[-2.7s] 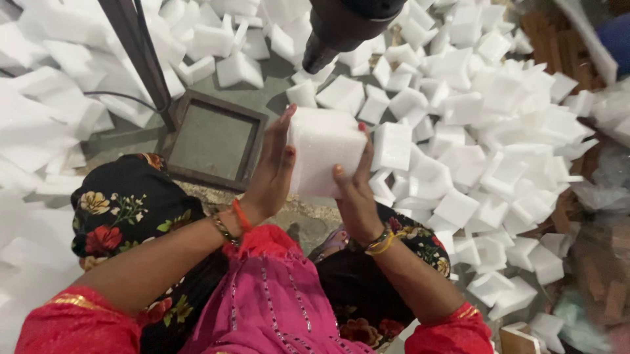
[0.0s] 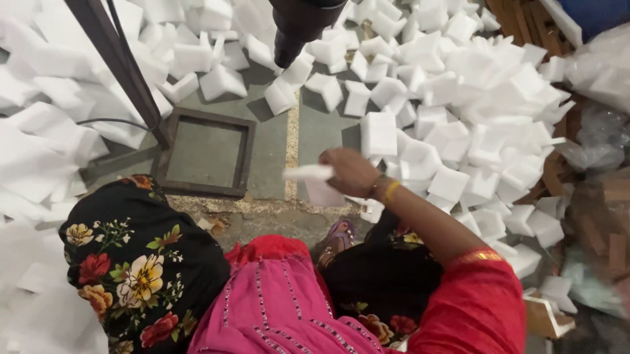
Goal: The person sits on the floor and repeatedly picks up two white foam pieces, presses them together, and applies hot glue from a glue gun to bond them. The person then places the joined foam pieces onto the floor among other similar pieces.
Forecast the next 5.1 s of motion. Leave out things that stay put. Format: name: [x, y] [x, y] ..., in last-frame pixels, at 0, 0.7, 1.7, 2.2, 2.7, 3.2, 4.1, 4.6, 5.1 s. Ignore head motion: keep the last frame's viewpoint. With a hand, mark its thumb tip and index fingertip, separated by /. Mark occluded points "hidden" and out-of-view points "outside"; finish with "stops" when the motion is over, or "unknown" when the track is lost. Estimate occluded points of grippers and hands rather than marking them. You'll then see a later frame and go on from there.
white L-shaped foam piece: [317, 183] [308, 204] [327, 153] [317, 163] [323, 117] [319, 121] [315, 147] [319, 130] [320, 107]
flat white foam square: hidden [302, 167] [291, 188] [282, 163] [287, 113] [287, 119] [282, 147] [286, 132] [289, 108]
left hand: [56, 217]/[20, 200] [281, 148]/[308, 160] [286, 161]/[303, 153] [284, 161]/[286, 127] [259, 95]/[298, 89] [267, 103]/[283, 75] [308, 164]/[281, 107] [259, 107]/[297, 102] [274, 88]/[286, 75]
right hand: [325, 179]/[322, 163] [316, 221]/[298, 191] [324, 182]/[351, 156] [305, 199]/[352, 142] [324, 135]/[342, 89] [316, 144]/[345, 90] [310, 182]/[349, 123] [313, 136]/[346, 93] [318, 115]/[343, 77]

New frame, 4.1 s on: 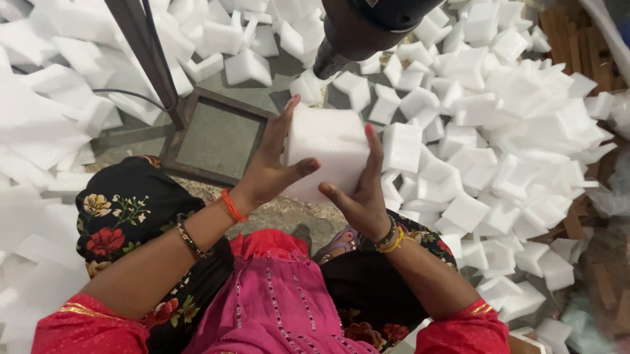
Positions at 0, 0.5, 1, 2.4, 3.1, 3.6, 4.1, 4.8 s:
white L-shaped foam piece: [330, 149] [335, 129] [339, 104] [339, 173] hidden hidden hidden hidden
flat white foam square: [292, 146] [298, 128] [304, 102] [303, 173] hidden hidden hidden hidden
white L-shaped foam piece: [402, 147] [402, 147] [402, 147] [402, 147] [402, 147] [407, 135] [354, 162] [301, 181]
left hand: [320, 169]/[295, 100] [271, 98]/[314, 93] [290, 78]/[305, 62] [313, 216]/[309, 171] [268, 203]/[275, 165] unknown
right hand: [319, 188]/[370, 127] [328, 136]/[370, 91] [337, 114]/[369, 73] [345, 200]/[363, 151] [528, 154]/[537, 146] [402, 142]/[411, 136] [356, 185]/[343, 169] [298, 187]/[313, 167]

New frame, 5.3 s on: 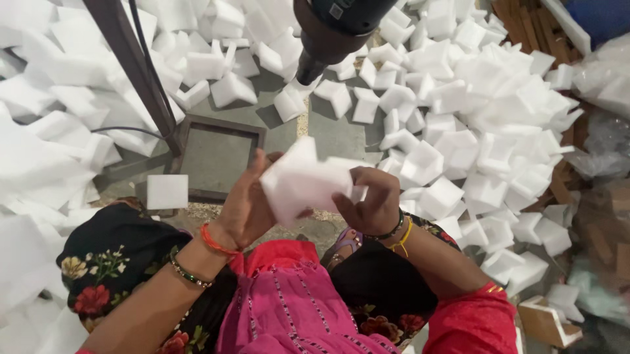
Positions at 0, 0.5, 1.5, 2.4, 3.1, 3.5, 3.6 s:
white L-shaped foam piece: [320, 185] [312, 169] [311, 169] [313, 153] stops
flat white foam square: [287, 167] [260, 168] [273, 170] [281, 156] [275, 155] [275, 162] [278, 159]
left hand: [256, 154]/[289, 152] [257, 162]/[274, 138] [269, 168]/[270, 119] [265, 136]/[275, 103] [306, 188]/[263, 109] [262, 154]/[266, 119] [249, 143]/[269, 119]
right hand: [328, 193]/[353, 170] [307, 200]/[319, 163] [317, 199]/[344, 145] [324, 167]/[344, 125] [312, 200]/[352, 131] [309, 184]/[342, 130] [307, 175]/[338, 122]

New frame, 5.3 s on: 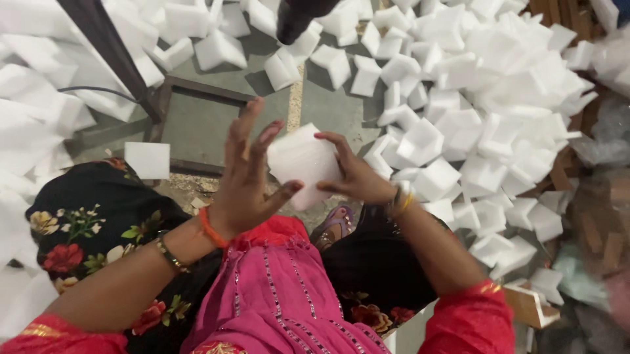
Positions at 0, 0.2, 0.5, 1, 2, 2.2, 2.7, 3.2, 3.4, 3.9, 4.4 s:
white L-shaped foam piece: [305, 165] [379, 117] hidden hidden hidden hidden hidden hidden hidden hidden hidden
flat white foam square: [281, 162] [366, 122] hidden hidden hidden hidden hidden hidden hidden hidden hidden
white L-shaped foam piece: [274, 190] [274, 190] [274, 190] [258, 163] [253, 216] [223, 222] [239, 176] [243, 178] [231, 173] [208, 110] [165, 135]
flat white foam square: hidden hidden hidden hidden [267, 145] [269, 157] [254, 164] [260, 127] [257, 127] [264, 67] [251, 113]
left hand: [303, 182]/[281, 123] [293, 175]/[289, 143] [244, 159]/[241, 143] [26, 233]/outside [219, 118]/[282, 133] [248, 143]/[284, 154] [254, 172]/[260, 117] [254, 173]/[256, 117] [246, 163]/[249, 109] [210, 35]/[270, 21] [225, 115]/[239, 65]
right hand: [323, 186]/[324, 134] [389, 131]/[398, 103] [337, 146]/[338, 132] [291, 164]/[289, 150] [297, 211]/[312, 176] [282, 223]/[278, 189] [291, 204]/[342, 143] [293, 210]/[342, 150] [293, 204]/[341, 147] [316, 87]/[320, 47] [297, 144]/[329, 85]

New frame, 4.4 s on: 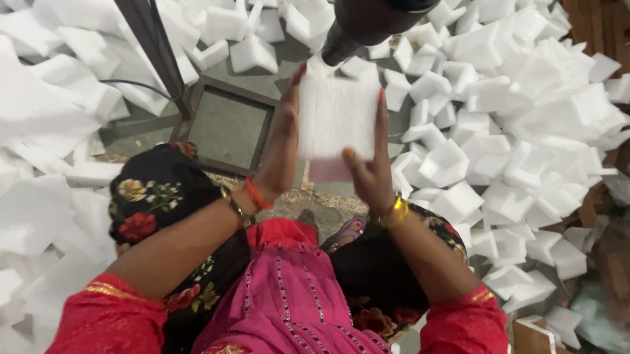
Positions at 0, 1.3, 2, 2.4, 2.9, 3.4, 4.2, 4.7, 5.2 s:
white L-shaped foam piece: [342, 120] [359, 149] [361, 95] [359, 133] [354, 150] [358, 193] [368, 178] hidden hidden
flat white foam square: [306, 113] [302, 151] [319, 68] [313, 135] [310, 157] [306, 214] [323, 183] hidden hidden
white L-shaped foam piece: hidden hidden hidden hidden hidden hidden hidden [406, 172] [336, 128]
left hand: [288, 113]/[300, 67] [290, 149]/[292, 101] [283, 28]/[327, 17] [304, 117]/[311, 78] [333, 213]/[321, 128] [308, 252]/[346, 194] [276, 218]/[298, 174] [220, 170]/[216, 133] unknown
right hand: [345, 147]/[382, 94] [329, 176]/[368, 134] [347, 85]/[357, 51] [359, 137]/[374, 110] [365, 208]/[377, 190] [355, 203]/[363, 166] [368, 173]/[366, 163] [388, 177]/[394, 165] [347, 136]/[355, 97]

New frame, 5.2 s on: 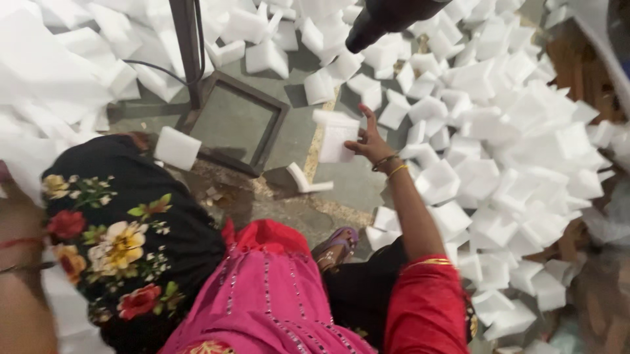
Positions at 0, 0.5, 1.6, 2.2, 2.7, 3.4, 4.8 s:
white L-shaped foam piece: [337, 136] [380, 174] [333, 165] [331, 168] [352, 114] [350, 110] [337, 147]
flat white foam square: hidden hidden [295, 150] [306, 121] [320, 98] [317, 98] [296, 140]
right hand: [346, 145]/[359, 109] [396, 189]/[394, 187] [322, 203]/[383, 151] [319, 204]/[381, 154] [356, 131]/[378, 92] [358, 133]/[375, 88] [328, 206]/[382, 140]

